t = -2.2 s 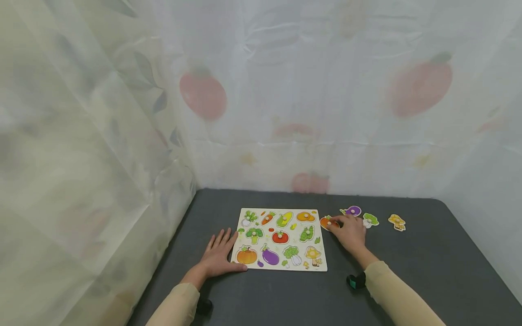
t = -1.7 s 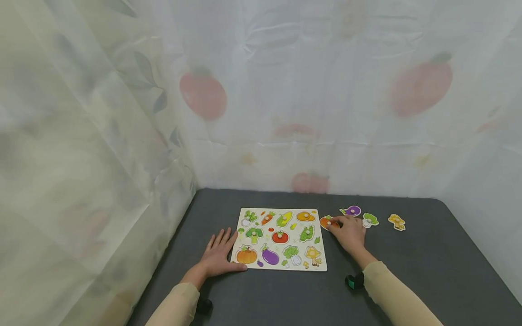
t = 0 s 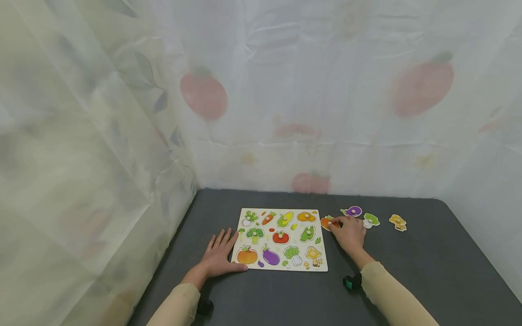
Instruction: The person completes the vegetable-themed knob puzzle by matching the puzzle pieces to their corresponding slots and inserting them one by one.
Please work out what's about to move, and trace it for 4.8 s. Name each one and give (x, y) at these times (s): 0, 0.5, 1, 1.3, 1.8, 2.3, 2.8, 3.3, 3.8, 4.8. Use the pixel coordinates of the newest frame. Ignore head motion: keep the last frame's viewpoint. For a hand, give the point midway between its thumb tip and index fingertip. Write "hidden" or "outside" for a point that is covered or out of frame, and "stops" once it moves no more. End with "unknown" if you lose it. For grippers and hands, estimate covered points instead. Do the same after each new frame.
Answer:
orange pumpkin puzzle piece: (329, 223) (329, 223) (330, 221) (317, 220) (281, 235) (259, 248) (249, 255) stops
right hand: (327, 225) (328, 225) (328, 222) (314, 221) (276, 237) (253, 249) (244, 254) stops

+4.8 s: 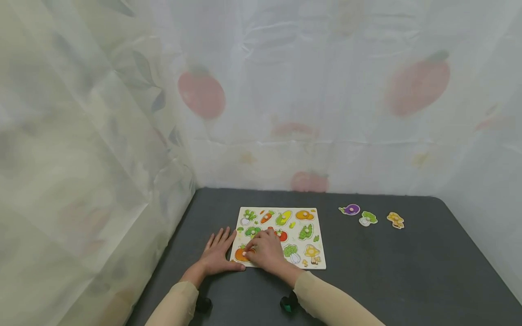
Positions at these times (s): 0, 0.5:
right hand: (240, 253) (267, 237)

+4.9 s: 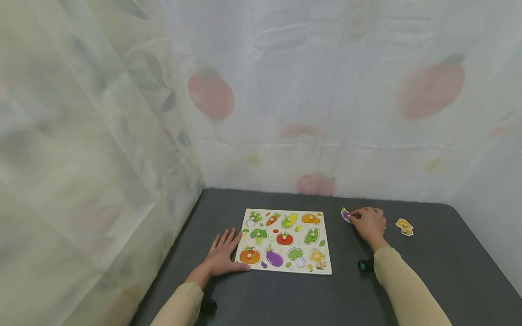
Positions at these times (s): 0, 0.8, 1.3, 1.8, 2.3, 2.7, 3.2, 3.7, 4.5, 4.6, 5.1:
purple eggplant puzzle piece: (349, 216) (328, 216) (301, 231) (279, 248) (273, 256) stops
right hand: (347, 217) (326, 218) (295, 233) (274, 251) (267, 258) (267, 259) (266, 259) (266, 259) (267, 259) (266, 259) (291, 238)

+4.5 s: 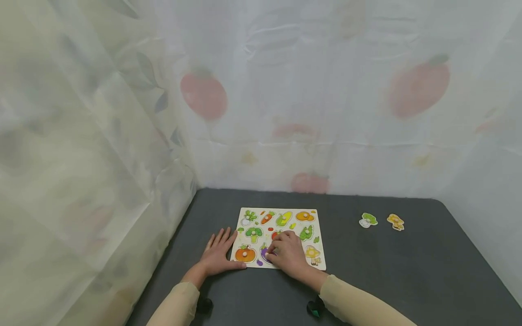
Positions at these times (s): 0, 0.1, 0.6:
right hand: (262, 257) (262, 257) (286, 236)

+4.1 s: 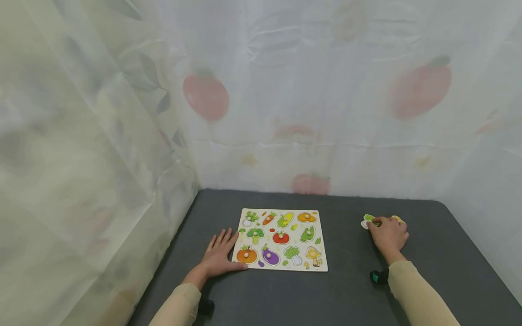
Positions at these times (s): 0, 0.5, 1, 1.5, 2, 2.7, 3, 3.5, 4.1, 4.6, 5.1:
green and white cabbage puzzle piece: (369, 221) (369, 221) (368, 221) (362, 219) (343, 219) (324, 226) (318, 230) (308, 240) (300, 249) (296, 253) (294, 255)
right hand: (368, 223) (368, 223) (368, 222) (361, 221) (342, 222) (322, 228) (315, 233) (305, 242) (296, 250) (293, 255) (290, 257)

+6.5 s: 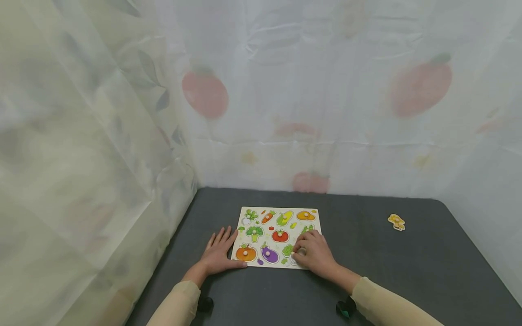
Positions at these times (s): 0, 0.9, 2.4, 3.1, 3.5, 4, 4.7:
right hand: (287, 257) (288, 257) (379, 221) (400, 224) stops

